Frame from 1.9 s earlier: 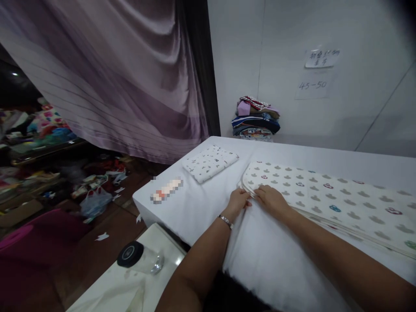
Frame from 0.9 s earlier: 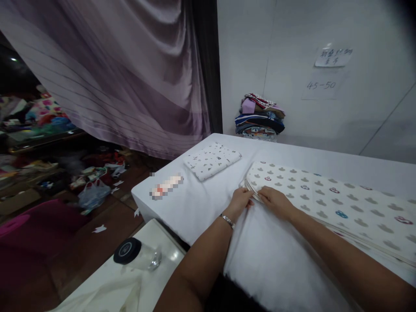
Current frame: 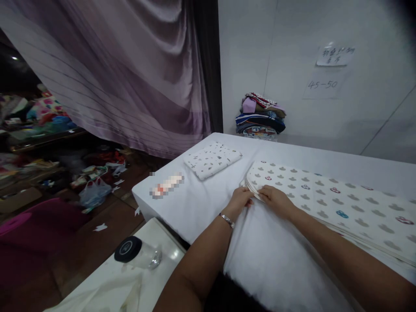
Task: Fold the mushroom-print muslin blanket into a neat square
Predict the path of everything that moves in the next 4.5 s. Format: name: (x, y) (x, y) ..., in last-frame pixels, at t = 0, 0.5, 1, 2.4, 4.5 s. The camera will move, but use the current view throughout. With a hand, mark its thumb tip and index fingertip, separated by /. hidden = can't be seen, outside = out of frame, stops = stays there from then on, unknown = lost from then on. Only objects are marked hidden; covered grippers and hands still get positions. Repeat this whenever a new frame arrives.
left hand: (255, 194)/(254, 194) (254, 195)/(252, 195) (253, 195)/(253, 195) (246, 187)/(243, 186) (253, 194)/(258, 191)
right hand: (260, 194)/(256, 198) (262, 192)/(259, 195) (259, 194)/(257, 198) (268, 173)/(266, 171) outside

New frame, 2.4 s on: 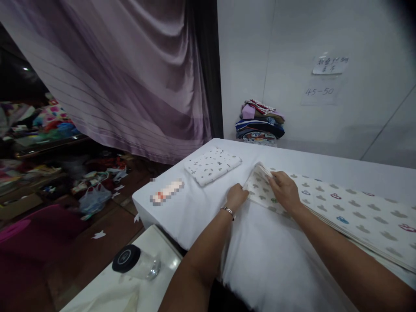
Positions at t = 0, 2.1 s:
left hand: (246, 193)/(244, 191) (253, 200)/(259, 197)
right hand: (268, 179)/(266, 177) outside

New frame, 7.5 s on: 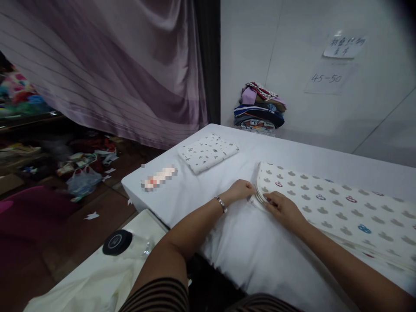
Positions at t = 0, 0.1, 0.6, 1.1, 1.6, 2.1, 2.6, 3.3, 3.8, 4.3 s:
mushroom-print muslin blanket: (348, 212) (348, 213) (346, 214) (340, 213) (340, 210) (336, 207) (341, 208) (345, 206) stops
left hand: (256, 192)/(253, 195) (258, 196)/(255, 198) (261, 193)/(257, 197) (257, 190)/(257, 195) (257, 190)/(258, 193) (259, 190)/(258, 192) (258, 175)/(256, 172) (259, 172)/(259, 173) (260, 172)/(259, 174) (262, 169)/(258, 173)
right hand: (266, 202)/(261, 198) (266, 201)/(261, 198) (266, 198)/(264, 194) (261, 199)/(260, 203) (258, 176)/(262, 178) (263, 179)/(266, 179) (262, 177)/(265, 178) (280, 176)/(280, 169) (267, 179)/(265, 170) (264, 180)/(263, 171)

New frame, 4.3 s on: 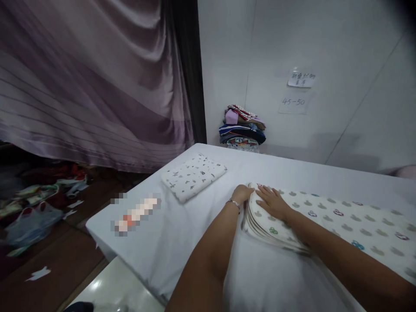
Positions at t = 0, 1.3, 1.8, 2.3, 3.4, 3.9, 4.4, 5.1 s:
mushroom-print muslin blanket: (339, 227) (319, 225) (320, 225) (322, 226) (328, 225) (329, 224) (331, 226) (366, 242)
left hand: (254, 189)/(250, 194) (267, 204)/(259, 192) (273, 197)/(264, 183) (272, 197)/(265, 185) (259, 231)/(259, 212) (260, 230)/(259, 211) (260, 231)/(260, 213) (269, 245)/(272, 231)
right hand: (257, 202)/(255, 191) (373, 215)/(374, 205) (352, 209)/(350, 198) (353, 211)/(348, 200) outside outside outside unknown

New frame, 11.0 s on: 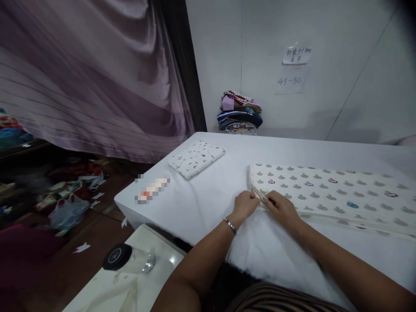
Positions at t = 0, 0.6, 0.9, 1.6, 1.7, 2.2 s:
right hand: (265, 199)/(266, 204) (264, 201)/(265, 207) (266, 199)/(265, 202) (269, 200)/(265, 205) (269, 199)/(268, 206) (251, 178)/(251, 171)

